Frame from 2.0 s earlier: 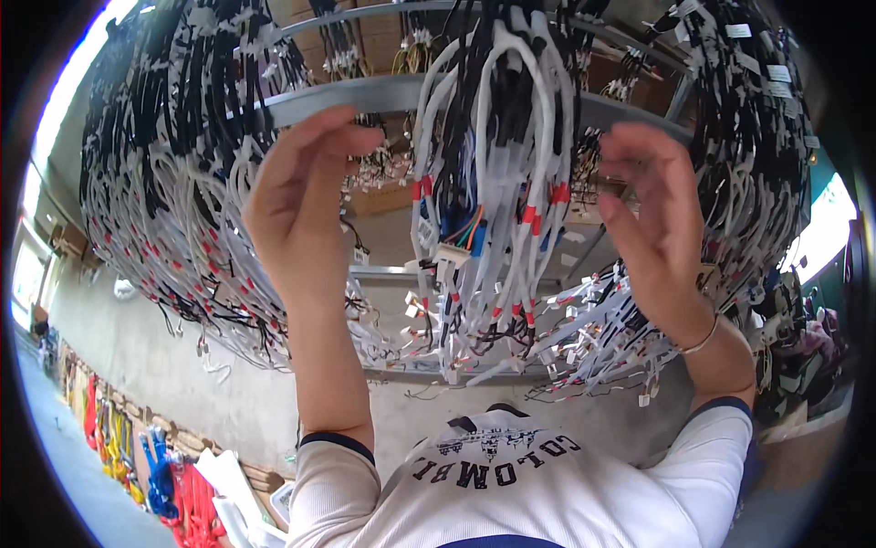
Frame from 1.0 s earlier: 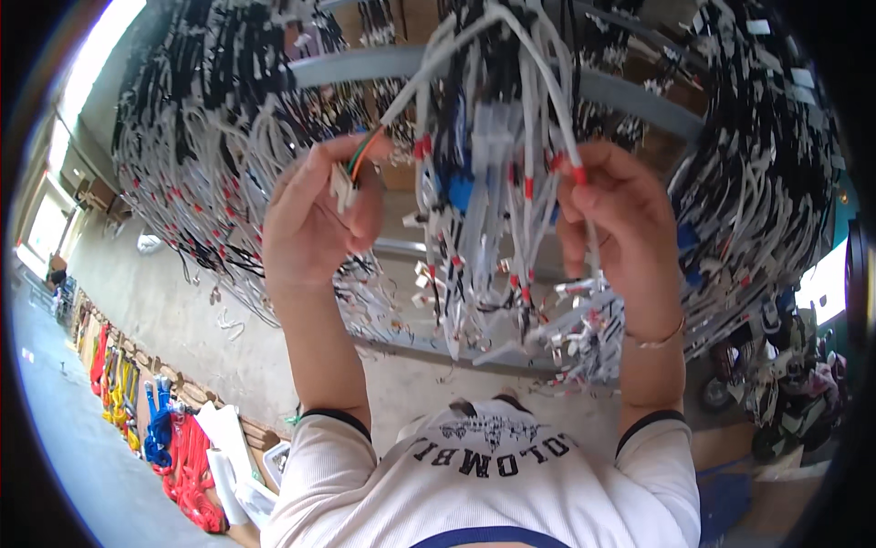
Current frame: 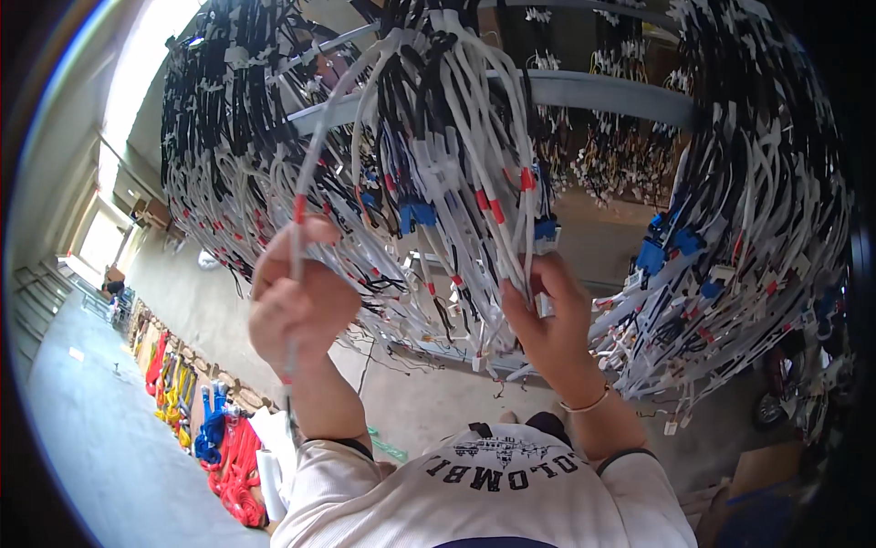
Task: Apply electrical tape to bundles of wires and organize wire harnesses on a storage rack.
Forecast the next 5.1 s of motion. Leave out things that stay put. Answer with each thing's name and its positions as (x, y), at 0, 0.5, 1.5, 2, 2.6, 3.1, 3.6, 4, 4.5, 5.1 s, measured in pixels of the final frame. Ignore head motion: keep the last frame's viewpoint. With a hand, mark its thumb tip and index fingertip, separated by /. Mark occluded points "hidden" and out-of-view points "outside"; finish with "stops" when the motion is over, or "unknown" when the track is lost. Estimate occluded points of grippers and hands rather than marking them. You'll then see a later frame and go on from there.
bundle of white and black wire harnesses with red tape: (452, 185) (471, 202) (418, 183) (508, 189) (496, 166) (524, 178) (554, 177) (596, 167) (632, 167) (627, 181)
left hand: (279, 269)/(332, 228) (491, 283)/(504, 259) (377, 321)/(413, 274) (431, 305)/(418, 287) (409, 314)/(400, 299) (544, 391)/(523, 347) (473, 251)/(466, 226) (471, 239)/(460, 220) (506, 260)/(503, 233) (476, 243)/(475, 232)
right hand: (505, 295)/(525, 261) (513, 330)/(493, 321) (538, 311)/(525, 297) (604, 376)/(544, 339) (600, 329)/(573, 297) (541, 378)/(515, 321) (687, 431)/(659, 418) (735, 410)/(718, 407) (728, 408)/(709, 393) (718, 392)/(696, 381)

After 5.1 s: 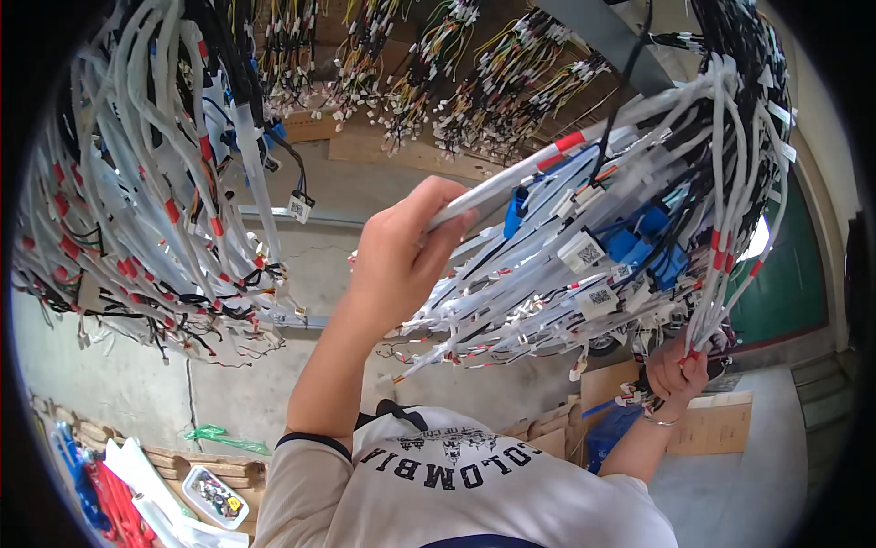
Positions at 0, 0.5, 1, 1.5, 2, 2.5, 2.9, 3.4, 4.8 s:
bundle of white and black wire harnesses with red tape: (684, 219) (673, 216) (553, 186) (640, 200) (625, 193) (601, 194) (611, 189) (583, 187) (580, 301)
left hand: (462, 223)/(462, 207) (419, 317)/(425, 292) (571, 400)/(532, 347) outside outside outside outside outside/(510, 521) (380, 404)/(365, 382)
right hand: (697, 362)/(676, 356) (662, 340)/(633, 318) (503, 442)/(485, 398) (520, 295)/(542, 227) (494, 355)/(503, 280) (491, 424)/(512, 341) (491, 406)/(517, 325) (511, 391)/(546, 331) (520, 431)/(466, 424)

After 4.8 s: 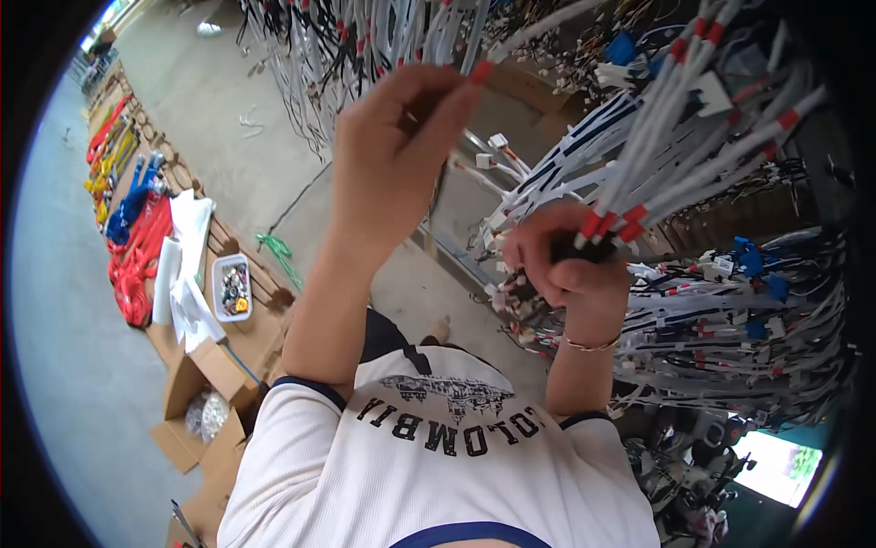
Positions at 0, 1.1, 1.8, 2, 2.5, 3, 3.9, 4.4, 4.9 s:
bundle of white and black wire harnesses with red tape: (664, 123) (617, 182) (610, 182) (610, 182) (614, 197) (605, 192) (605, 189) stops
left hand: (474, 100)/(476, 93) (497, 324)/(488, 249) (487, 313)/(484, 254) (492, 309)/(479, 259) (488, 302)/(484, 279) (487, 299)/(478, 277) (484, 285)/(485, 263) (485, 276)/(480, 229) (479, 273)/(482, 234)
right hand: (555, 271)/(514, 220) (521, 245)/(510, 248) (511, 244)/(503, 250) (512, 219)/(510, 229) (515, 226)/(517, 236) (523, 221)/(520, 238) (519, 229)/(517, 233) (522, 237)/(526, 207) (516, 243)/(524, 200)

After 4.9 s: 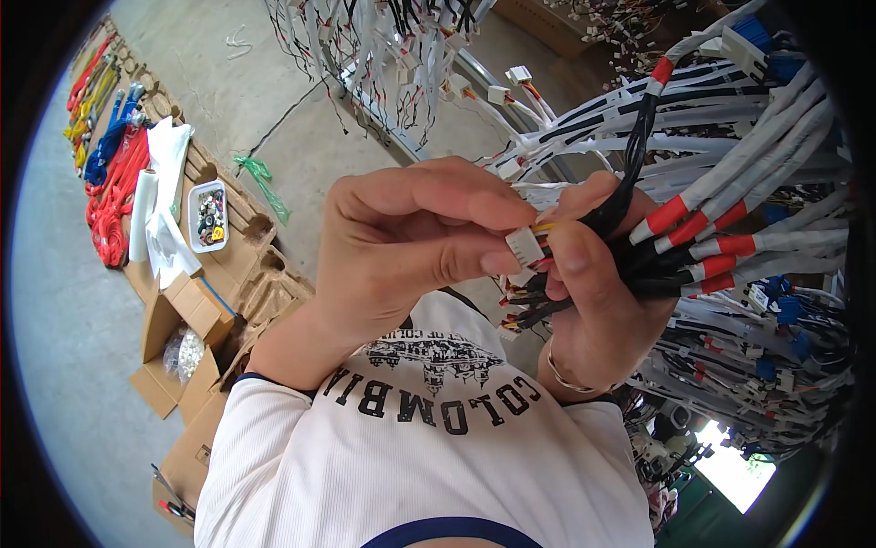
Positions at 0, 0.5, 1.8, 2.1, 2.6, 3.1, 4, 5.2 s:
bundle of white and black wire harnesses with red tape: (712, 199) (709, 196) (693, 131) (693, 137) (693, 135) (672, 110) (678, 120) (740, 115)
left hand: (492, 271)/(508, 219) (494, 272)/(505, 216) (494, 182)/(532, 144) (508, 208)/(531, 152) (511, 197)/(530, 144) (487, 170)/(518, 121) (493, 166)/(516, 112) (481, 93)/(502, 87)
right hand: (560, 244)/(576, 172) (554, 244)/(562, 219) (566, 185)/(562, 143) (572, 176)/(558, 167) (557, 178)/(546, 176) (558, 118)/(554, 133) (552, 141)/(554, 130) (567, 159)/(537, 128)

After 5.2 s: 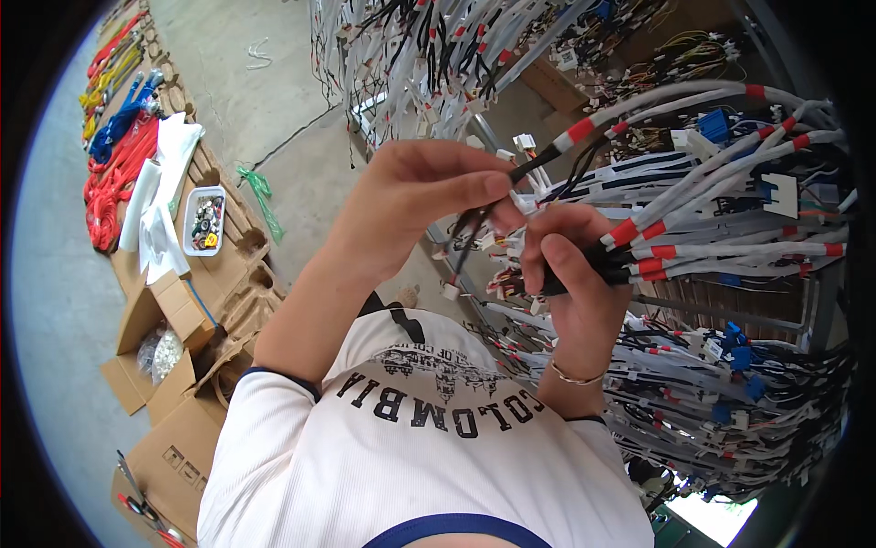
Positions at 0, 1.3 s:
bundle of white and black wire harnesses with red tape: (698, 212) (634, 196)
left hand: (495, 183)/(511, 176) (485, 284)/(477, 225)
right hand: (553, 243)/(533, 213) (531, 243)/(504, 222)

